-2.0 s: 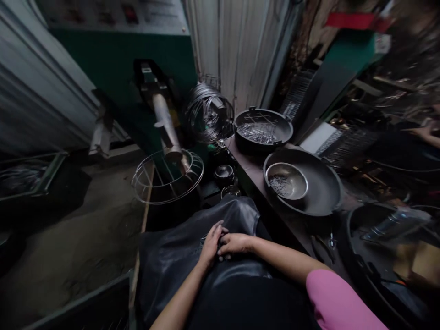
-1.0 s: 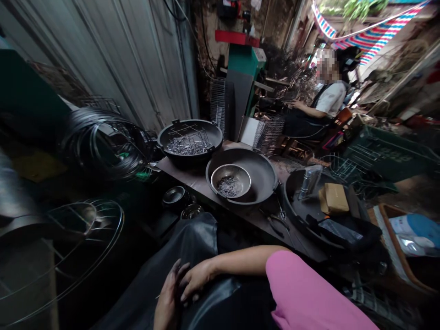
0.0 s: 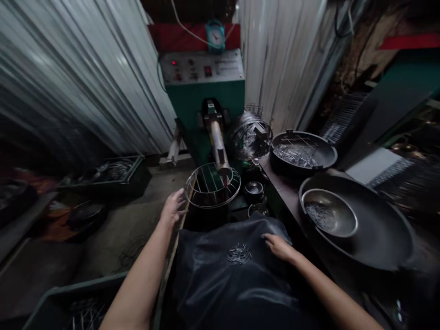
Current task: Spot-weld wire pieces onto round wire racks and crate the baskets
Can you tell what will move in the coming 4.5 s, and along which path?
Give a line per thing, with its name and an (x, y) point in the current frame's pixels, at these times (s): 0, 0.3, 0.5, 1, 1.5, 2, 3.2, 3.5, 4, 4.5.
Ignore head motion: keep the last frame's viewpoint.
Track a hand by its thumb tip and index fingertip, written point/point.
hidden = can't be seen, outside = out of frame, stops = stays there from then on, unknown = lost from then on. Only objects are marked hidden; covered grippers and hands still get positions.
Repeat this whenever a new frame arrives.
left hand: (183, 190)/(181, 191) (194, 184)/(192, 186) (197, 184)/(194, 187) (194, 188)/(188, 192) (196, 189)/(189, 192) (198, 188)/(190, 190) (199, 186)/(191, 190) (199, 185)/(192, 190) (192, 181)/(190, 186) (191, 190)/(183, 193)
right hand: (266, 240)/(261, 240) (267, 239)/(264, 237) (265, 237)/(264, 237) (236, 197)/(234, 197) (228, 196)/(226, 198) (230, 196)/(227, 197) (227, 190)/(226, 193) (247, 194)/(243, 192) (263, 230)/(257, 226) (262, 229)/(259, 230)

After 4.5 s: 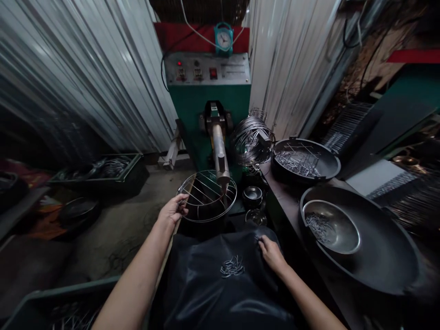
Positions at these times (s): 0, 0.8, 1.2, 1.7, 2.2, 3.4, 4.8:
round wire rack: (207, 195) (207, 196) (210, 196) (212, 197) (213, 197) (214, 188) (213, 190)
left hand: (188, 196)/(180, 199) (193, 199)/(185, 201) (194, 202)/(185, 206) (197, 202)/(189, 203) (198, 203)/(189, 205) (199, 188)/(191, 192) (199, 193)/(190, 198)
right hand: (260, 242)/(257, 242) (228, 211)/(226, 213) (226, 216)/(223, 217) (229, 215)/(227, 216) (231, 215)/(229, 216) (228, 199)/(227, 200) (257, 231)/(253, 227)

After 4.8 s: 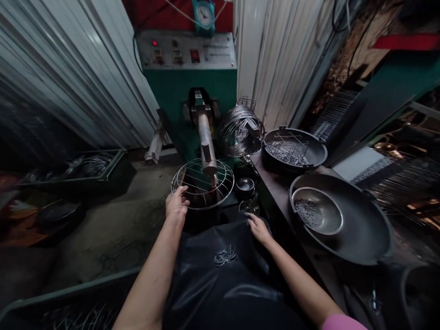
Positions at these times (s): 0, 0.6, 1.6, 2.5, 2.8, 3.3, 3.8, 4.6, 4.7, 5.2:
right hand: (249, 221)/(245, 217) (230, 202)/(229, 199) (218, 201)/(215, 201) (217, 192)/(215, 194) (217, 192)/(215, 193) (220, 190)/(218, 191) (251, 222)/(248, 219) (217, 203)/(215, 204) (217, 204)/(214, 205) (218, 199)/(216, 200)

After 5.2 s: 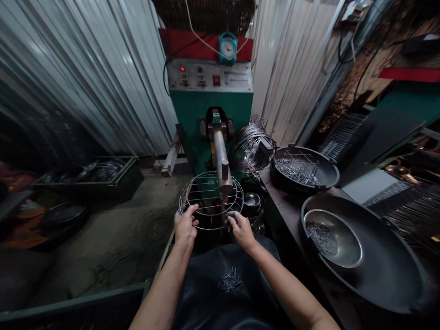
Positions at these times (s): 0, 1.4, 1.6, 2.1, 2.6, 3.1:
left hand: (198, 205)/(190, 207) (188, 198)/(186, 203) (191, 200)/(188, 204) (195, 202)/(188, 205) (194, 206)/(185, 211) (198, 208)/(187, 210)
right hand: (228, 217)/(225, 218) (237, 282)/(236, 283) (237, 288)/(237, 289) (253, 272)/(250, 275) (257, 264)/(253, 266) (227, 224)/(223, 222)

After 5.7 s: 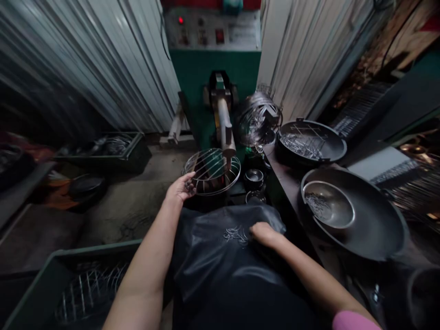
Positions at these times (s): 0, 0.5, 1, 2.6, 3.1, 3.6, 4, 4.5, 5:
left hand: (195, 174)/(189, 179) (196, 176)/(189, 180) (197, 174)/(187, 177) (206, 169)/(198, 171) (202, 168)/(196, 174) (200, 167)/(195, 172) (200, 168)/(195, 173) (201, 168)/(195, 173) (204, 167)/(195, 172)
right hand: (255, 235)/(253, 238) (253, 239)/(254, 245) (267, 217)/(263, 215) (233, 178)/(231, 178) (239, 188)/(236, 184) (240, 235)/(239, 235) (246, 235)/(245, 236) (256, 238)/(254, 242) (246, 203)/(242, 203)

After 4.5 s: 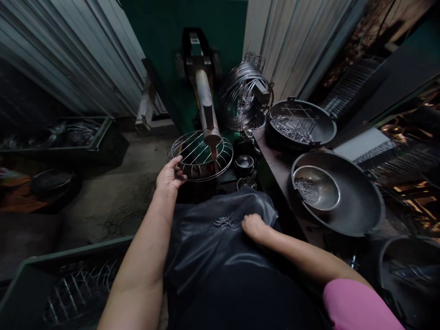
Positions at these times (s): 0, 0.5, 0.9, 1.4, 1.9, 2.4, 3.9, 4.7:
round wire rack: (201, 156) (201, 155) (198, 155) (199, 155) (200, 153) (200, 151) (210, 167) (216, 175)
short wire piece: hidden (234, 190) (215, 171) (215, 168) (215, 167) (217, 164) hidden hidden
left hand: (182, 157)/(176, 163) (185, 156)/(176, 161) (183, 158)/(174, 162) (185, 160)/(176, 164) (186, 159)/(176, 163) (186, 155)/(178, 160) (205, 171)/(207, 155) (217, 180)/(208, 167)
right hand: (248, 225)/(246, 229) (236, 193)/(232, 193) (216, 174)/(213, 174) (216, 172)/(214, 172) (218, 171)/(215, 170) (219, 167)/(216, 167) (244, 194)/(241, 190) (229, 178)/(228, 180)

